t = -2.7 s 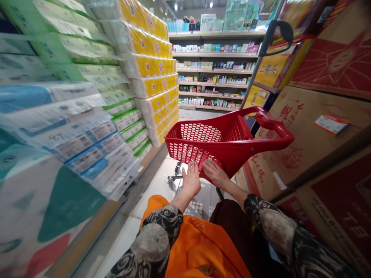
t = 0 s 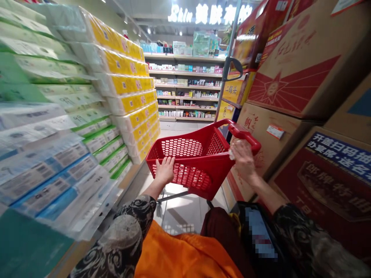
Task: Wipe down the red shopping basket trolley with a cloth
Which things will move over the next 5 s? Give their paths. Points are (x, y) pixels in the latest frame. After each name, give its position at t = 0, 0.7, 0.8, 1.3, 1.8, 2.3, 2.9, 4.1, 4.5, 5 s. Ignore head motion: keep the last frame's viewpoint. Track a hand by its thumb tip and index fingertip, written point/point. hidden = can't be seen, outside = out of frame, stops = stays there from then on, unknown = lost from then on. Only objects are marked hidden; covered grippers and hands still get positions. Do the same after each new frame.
red shopping basket trolley: (194, 158) (183, 166) (183, 166) (184, 164) (186, 162) (191, 158) (192, 157) (190, 157) (189, 156) (187, 156)
small white cloth: (233, 152) (207, 156) (191, 161) (184, 163) (186, 169) (198, 173) (181, 177) (169, 177) (174, 181) (171, 188)
left hand: (170, 170)/(173, 157) (147, 195)/(143, 175) (150, 196)/(145, 175) (161, 199)/(155, 177) (163, 200)/(161, 181) (170, 197)/(172, 179) (171, 198)/(174, 178) (166, 200)/(166, 181) (166, 209)/(166, 188) (167, 219)/(165, 196)
right hand: (237, 155)/(230, 147) (208, 158)/(203, 152) (193, 165)/(188, 159) (187, 168)/(181, 161) (188, 172)/(182, 166) (196, 176)/(191, 171) (184, 185)/(179, 178) (170, 186)/(165, 179) (180, 191)/(170, 186) (178, 201)/(168, 197)

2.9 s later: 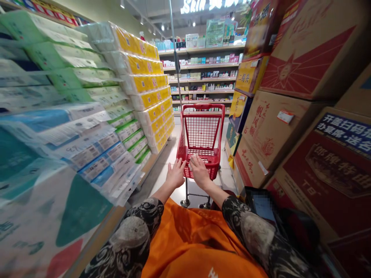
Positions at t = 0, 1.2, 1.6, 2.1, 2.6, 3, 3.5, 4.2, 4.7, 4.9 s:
small white cloth: (191, 161) (181, 160) (185, 164) (183, 169) (199, 170) (198, 180) (186, 179) (186, 172) (195, 171) (199, 178)
left hand: (183, 177)/(185, 161) (178, 178)/(179, 164) (179, 185)/(179, 169) (179, 193)/(178, 176) (188, 195)/(187, 178) (192, 197)/(191, 179) (179, 193)/(177, 177) (181, 192)/(180, 176) (188, 192)/(188, 175) (193, 194)/(193, 178)
right hand: (193, 167)/(189, 161) (182, 167)/(177, 161) (190, 172)/(181, 167) (188, 180)/(180, 177) (203, 183)/(194, 178) (201, 188)/(194, 185) (188, 185)/(181, 183) (191, 183)/(182, 179) (199, 183)/(190, 178) (203, 188)/(196, 183)

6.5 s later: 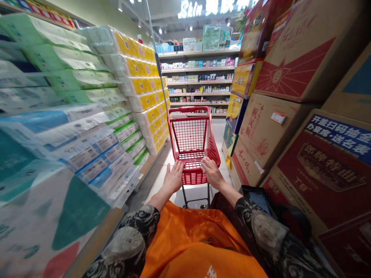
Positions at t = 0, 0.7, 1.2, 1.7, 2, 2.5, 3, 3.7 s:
red shopping basket trolley: (192, 145) (192, 147) (189, 149) (190, 151) (190, 152) (190, 155) (187, 154) (181, 154)
small white cloth: (203, 163) (209, 162) (211, 167) (226, 160) (217, 163) (206, 160) (230, 162) hidden
left hand: (181, 177)/(183, 164) (189, 175)/(193, 162) (195, 171)/(198, 159) (192, 168)/(196, 156) (187, 168)/(191, 154) (178, 164)/(182, 152) (175, 161)/(179, 150) (175, 167)/(177, 151)
right hand: (205, 169)/(199, 164) (210, 167)/(204, 163) (214, 171)/(207, 166) (228, 161)/(223, 158) (219, 166)/(215, 157) (210, 162)/(206, 155) (231, 164)/(229, 156) unknown

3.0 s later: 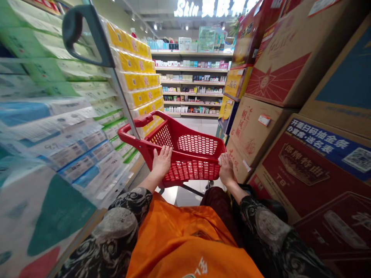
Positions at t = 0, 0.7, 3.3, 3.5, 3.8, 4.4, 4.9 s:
small white cloth: (220, 161) hidden (195, 155) (186, 154) (191, 154) (194, 153) (191, 154)

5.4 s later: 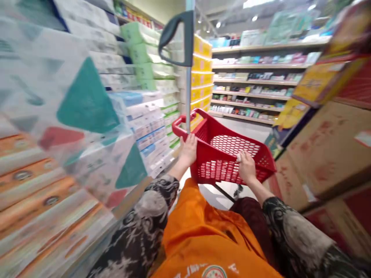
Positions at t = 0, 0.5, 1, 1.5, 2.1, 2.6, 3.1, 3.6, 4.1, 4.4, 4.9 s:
red shopping basket trolley: (221, 151) (221, 148) (222, 149) (225, 150) (231, 152) (234, 152) (233, 153) (233, 151) (233, 155) (234, 152) (233, 151)
small white cloth: (239, 158) (236, 156) (230, 154) (243, 156) (217, 144) (224, 147) (209, 93) (207, 77) (206, 106) (205, 149) (206, 149)
left hand: (194, 148)/(197, 137) (200, 150)/(204, 139) (200, 151)/(203, 138) (206, 156)/(209, 142) (197, 148)/(198, 134) (198, 148)/(201, 135) (196, 144)/(195, 127) (196, 143)/(195, 126) (195, 153)/(194, 136) (195, 165)/(195, 149) (198, 173)/(197, 157)
right hand: (241, 159)/(238, 152) (240, 161)/(236, 153) (234, 158)/(231, 150) (245, 159)/(240, 151) (220, 148)/(217, 139) (226, 150)/(221, 141) (211, 109)/(202, 101) (209, 95)/(200, 85) (207, 121)/(199, 114) (207, 159)/(200, 154) (206, 161)/(199, 156)

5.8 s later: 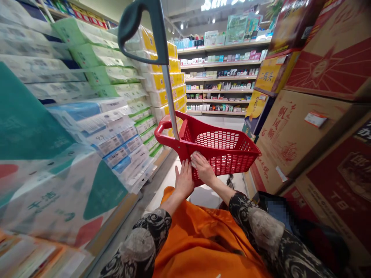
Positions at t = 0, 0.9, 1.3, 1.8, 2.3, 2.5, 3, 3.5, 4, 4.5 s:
red shopping basket trolley: (208, 151) (208, 149) (208, 150) (208, 149) (209, 152) (207, 151) (216, 148) (218, 146) (220, 145) (216, 146)
small white cloth: (194, 159) (207, 165) (216, 148) (210, 148) (211, 149) (211, 150) (232, 147) (215, 141) (235, 76) (222, 134)
left hand: (190, 178)/(190, 162) (201, 177)/(204, 162) (194, 158)/(196, 142) (192, 156)/(195, 143) (193, 158)/(195, 142) (194, 157)/(193, 142) (192, 148)/(193, 134) (199, 145)/(198, 140) (219, 150)/(216, 145) (211, 148)/(206, 140)
right hand: (196, 164)/(190, 158) (207, 172)/(202, 167) (218, 152)/(212, 145) (213, 151)/(209, 144) unknown

